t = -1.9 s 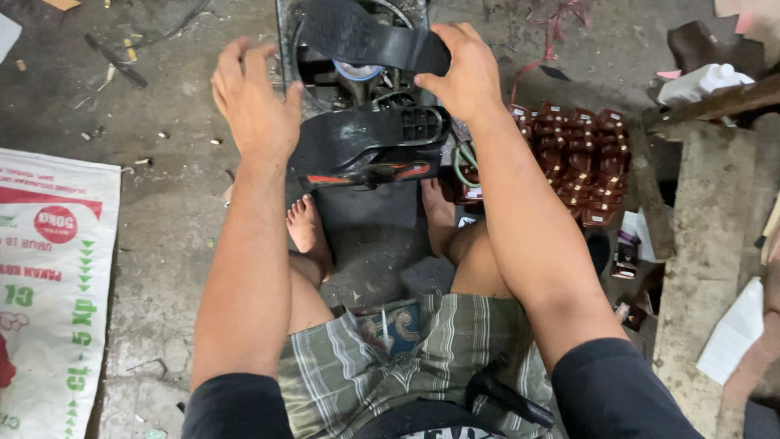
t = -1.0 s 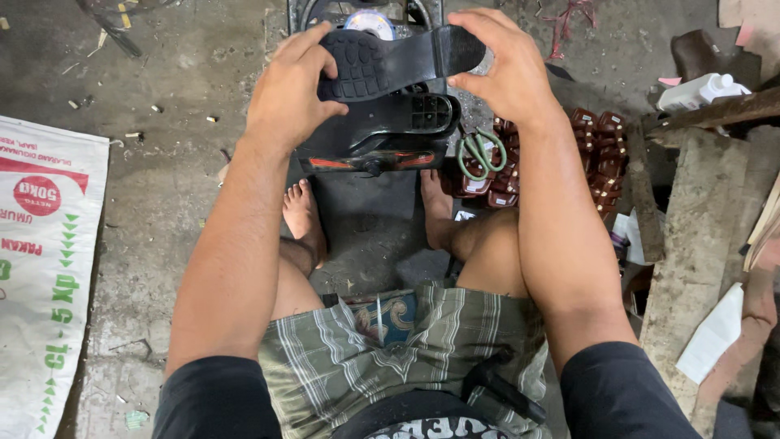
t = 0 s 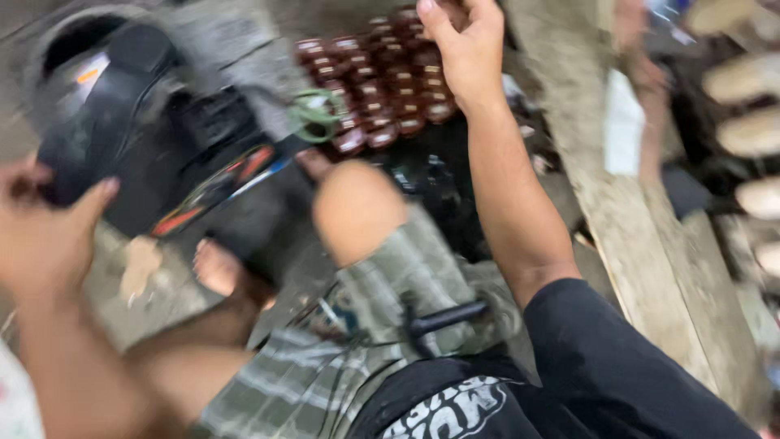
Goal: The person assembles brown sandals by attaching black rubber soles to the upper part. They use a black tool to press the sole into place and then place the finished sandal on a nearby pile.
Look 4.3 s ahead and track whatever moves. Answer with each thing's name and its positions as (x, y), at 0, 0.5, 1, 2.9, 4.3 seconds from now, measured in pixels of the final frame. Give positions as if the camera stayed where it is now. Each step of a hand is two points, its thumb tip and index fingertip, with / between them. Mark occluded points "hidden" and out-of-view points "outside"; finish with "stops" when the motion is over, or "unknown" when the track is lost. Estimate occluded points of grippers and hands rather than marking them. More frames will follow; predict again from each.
black rubber sole: (104, 116) (366, 260) (343, 269) (343, 269) (475, 179)
brown strapped sandal upper: hidden (623, 42) (328, 144) hidden (296, 329)
left hand: (109, 194)/(46, 181) (318, 275)/(317, 280) (294, 209)/(297, 124) (55, 150)/outside (283, 319)/(228, 293)
right hand: (425, 6)/outside (699, 29)/(705, 25) (422, 126)/(411, 121) unknown

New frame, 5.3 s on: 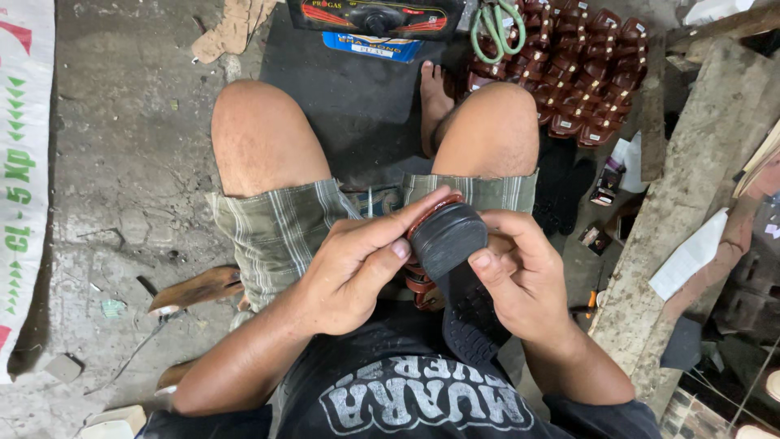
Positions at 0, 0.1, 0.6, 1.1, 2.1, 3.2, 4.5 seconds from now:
black rubber sole: (461, 274) (461, 276) (449, 283) (422, 233) (490, 242) (498, 272) (421, 230)
brown strapped sandal upper: (422, 278) (423, 280) (404, 214) (425, 192) (470, 213) (480, 245) (448, 192)
left hand: (407, 241)/(441, 188) (416, 250)/(439, 189) (432, 254)/(419, 195) (325, 230)/(304, 171) (447, 262)/(425, 235) (477, 286)/(484, 252) (402, 168)/(396, 167)
right hand: (475, 255)/(479, 223) (472, 258)/(475, 224) (453, 266)/(454, 224) (497, 291)/(507, 280) (521, 228)/(534, 213) (504, 275)/(514, 259) (486, 251)/(507, 207)

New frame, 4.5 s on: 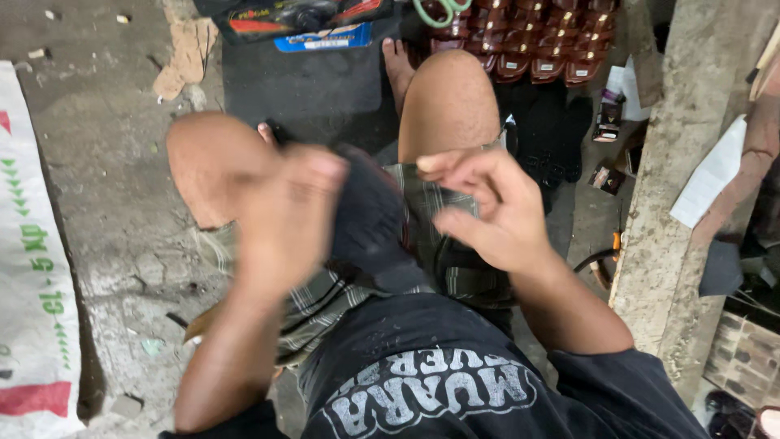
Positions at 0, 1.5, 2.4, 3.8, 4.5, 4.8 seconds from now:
black rubber sole: (366, 222) (433, 179) (520, 217) (383, 223) (434, 204) (385, 205)
brown strapped sandal upper: (388, 177) (407, 193) (507, 239) (384, 236) (398, 241) (386, 218)
left hand: (330, 164)/(329, 164) (436, 194)/(423, 181) (501, 241)/(480, 201) (402, 244)/(369, 207) (368, 253)/(380, 222) (317, 224)/(343, 173)
right hand: (439, 229)/(451, 179) (469, 196)/(460, 164) (600, 265)/(596, 208) (403, 229)/(395, 204) (406, 241)/(408, 224) (423, 243)/(425, 225)

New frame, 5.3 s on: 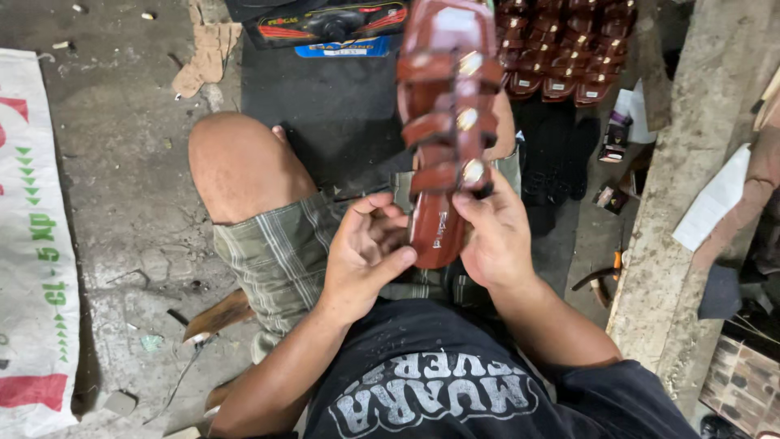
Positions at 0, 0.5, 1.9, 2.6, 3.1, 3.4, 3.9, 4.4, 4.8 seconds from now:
black rubber sole: hidden hidden (382, 232) (388, 242) (387, 236) (383, 233) (394, 233) (405, 238) (403, 244)
brown strapped sandal upper: (446, 128) (399, 195) (361, 224) (371, 240) (372, 236) (367, 236) (375, 234) (382, 242) (379, 244)
black-handled hammer tool: (471, 272) (471, 272) (459, 263) (495, 310) (487, 319) (487, 305) (491, 294) (508, 280) (505, 286)
left hand: (405, 246)/(387, 189) (399, 224)/(395, 188) (382, 233)/(332, 147) (390, 310)/(362, 176) (398, 310)/(357, 183) (390, 309)/(359, 191) (395, 293)/(368, 182) (401, 279)/(384, 194) (403, 289)/(377, 186)
right hand: (465, 198)/(456, 165) (432, 232)/(414, 227) (439, 284)/(415, 249) (439, 309)/(436, 297) (421, 305)/(419, 297) (428, 304)/(425, 296) (432, 299)/(427, 289) (436, 296)/(430, 286) (443, 289)/(441, 279)

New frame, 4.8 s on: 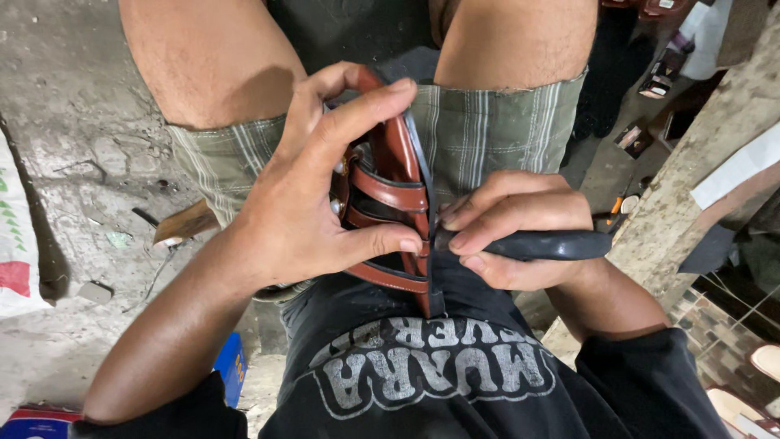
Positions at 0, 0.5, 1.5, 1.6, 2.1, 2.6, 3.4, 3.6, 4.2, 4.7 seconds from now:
black rubber sole: (431, 201) (446, 204) (458, 176) (461, 179) (478, 194) (489, 211) (438, 223) (424, 239) (426, 259) (401, 197)
brown strapped sandal upper: (396, 198) (409, 207) (430, 180) (432, 185) (443, 193) (445, 223) (410, 222) (400, 232) (379, 221) (387, 207)
black-handled hammer tool: (526, 245) (555, 235) (566, 225) (572, 229) (605, 248) (631, 222) (531, 253) (516, 261) (513, 271) (521, 268)
left hand: (419, 257)/(406, 108) (430, 253)/(434, 129) (448, 223)/(449, 114) (454, 231)/(457, 125) (469, 217)/(473, 147) (484, 232)/(487, 183) (430, 268)/(455, 201) (424, 272)/(448, 216) (424, 290)/(432, 248) (429, 307)/(435, 222)
right hand: (466, 256)/(466, 244) (480, 253)/(481, 241) (498, 229)/(498, 213) (497, 236)/(497, 220) (514, 248)/(518, 234) (528, 244)/(531, 234) (467, 268)/(470, 259) (454, 271)/(458, 266) (451, 282)/(456, 277) (459, 298)/(457, 287)

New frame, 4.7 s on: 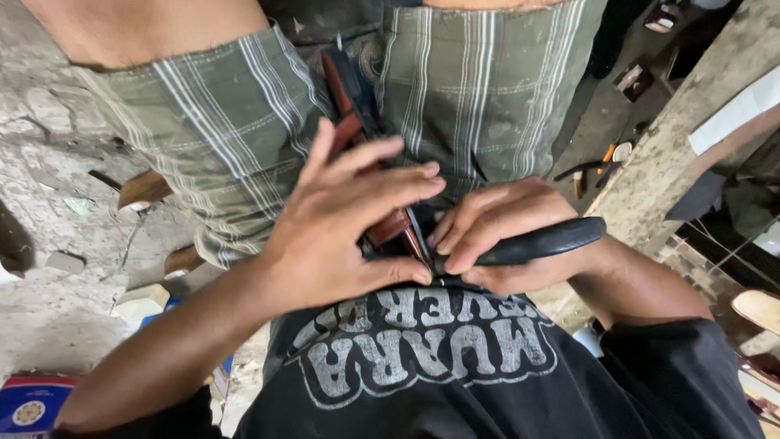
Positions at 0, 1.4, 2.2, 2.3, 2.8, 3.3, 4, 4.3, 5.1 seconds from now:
black rubber sole: (388, 165) (411, 156) (423, 154) (427, 159) (432, 141) (433, 161) (444, 185) (437, 182) (442, 199)
brown strapped sandal upper: (372, 177) (380, 155) (399, 165) (402, 171) (400, 184) (411, 186) (421, 203) (415, 203) (412, 215)
black-handled hammer tool: (524, 246) (494, 264) (531, 255) (531, 252) (532, 244) (543, 238) (541, 223) (535, 216) (546, 192)
left hand: (421, 288)/(427, 194) (409, 230)/(364, 45) (425, 286)/(444, 123) (425, 286)/(453, 134) (424, 274)/(458, 168) (394, 225)/(420, 50) (424, 238)/(436, 94) (414, 219)/(415, 77) (407, 193)/(418, 73)
right hand: (454, 278)/(452, 269) (438, 294)/(457, 222) (466, 276)/(470, 261) (464, 273)/(466, 258) (468, 265)/(471, 250) (483, 263)/(484, 247) (467, 254)/(474, 240) (464, 240)/(471, 226) (471, 216)/(473, 197)

